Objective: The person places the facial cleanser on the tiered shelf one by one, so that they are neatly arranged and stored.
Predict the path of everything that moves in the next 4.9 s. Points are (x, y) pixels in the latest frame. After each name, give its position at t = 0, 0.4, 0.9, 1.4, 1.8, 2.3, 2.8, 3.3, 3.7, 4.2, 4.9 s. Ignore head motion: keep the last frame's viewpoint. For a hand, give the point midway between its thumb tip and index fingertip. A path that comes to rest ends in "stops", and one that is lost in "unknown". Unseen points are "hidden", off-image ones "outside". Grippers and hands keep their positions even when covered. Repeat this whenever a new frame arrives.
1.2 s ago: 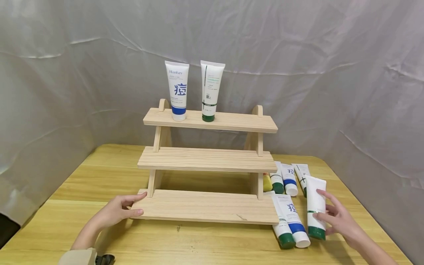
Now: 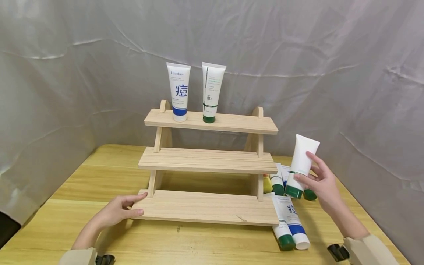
white tube with green cap: (301, 166) (290, 151) (277, 136) (269, 121) (261, 108) (256, 98) (247, 95) stops
right hand: (303, 164) (293, 150) (278, 132) (272, 118) (262, 108) (255, 99) (248, 99) (248, 98) (250, 102) (257, 112) (271, 130)

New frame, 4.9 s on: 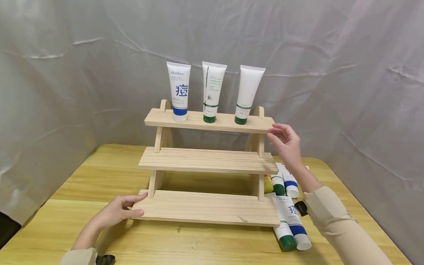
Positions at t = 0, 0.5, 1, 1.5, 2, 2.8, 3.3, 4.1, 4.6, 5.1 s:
white tube with blue band: (293, 222) (293, 222) (293, 222) (293, 222) (293, 222) (293, 222) (292, 221) (297, 224) (300, 220) (301, 209)
right hand: (272, 130) (286, 142) (298, 163) (301, 181) (306, 200) (297, 218) (293, 216) (298, 218) (301, 215) (300, 200)

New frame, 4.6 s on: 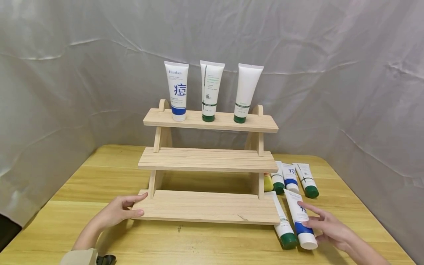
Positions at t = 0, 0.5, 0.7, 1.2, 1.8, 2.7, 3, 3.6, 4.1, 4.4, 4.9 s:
white tube with blue band: (300, 218) (301, 207) (300, 199) (291, 183) (276, 170) (239, 151) (229, 146) (205, 135) (187, 133) (179, 135) (175, 133)
right hand: (302, 213) (300, 198) (299, 194) (290, 181) (277, 166) (241, 151) (231, 147) (204, 138) (187, 137) (179, 140) (176, 141)

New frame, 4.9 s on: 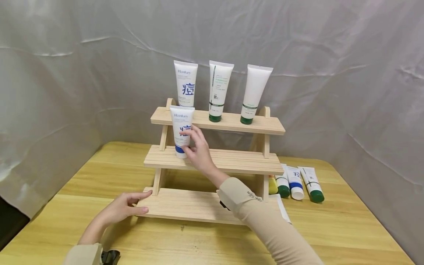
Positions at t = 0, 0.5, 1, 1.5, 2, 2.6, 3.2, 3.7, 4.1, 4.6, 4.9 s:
white tube with green cap: (284, 213) (284, 213) (284, 213) (284, 213) (284, 213) (284, 213) (284, 213) (284, 213) (284, 213) (284, 213) (291, 224)
right hand: (183, 140) (186, 145) (199, 146) (223, 147) (234, 160) (256, 176) (281, 190) (291, 202) (293, 210) (285, 212) (284, 212)

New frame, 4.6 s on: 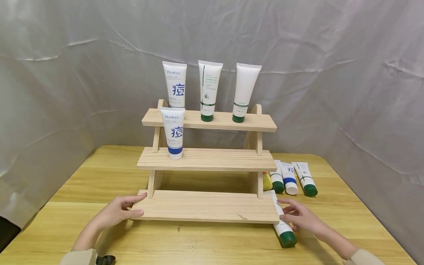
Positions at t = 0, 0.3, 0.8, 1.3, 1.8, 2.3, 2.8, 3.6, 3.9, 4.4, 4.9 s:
white tube with green cap: (280, 219) (279, 218) (282, 219) (286, 217) (291, 210) (293, 194) (289, 178) (264, 155) (254, 148) (234, 140) (219, 135)
right hand: (280, 208) (278, 208) (280, 208) (285, 209) (291, 201) (293, 187) (290, 175) (266, 153) (255, 147) (235, 139) (220, 135)

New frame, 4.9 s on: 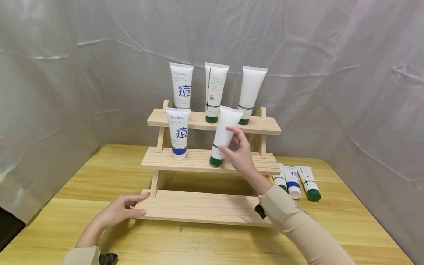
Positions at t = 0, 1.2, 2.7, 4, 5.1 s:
white tube with green cap: (223, 136) (210, 133) stops
right hand: (224, 137) (211, 137) (235, 165) (286, 191) (311, 181)

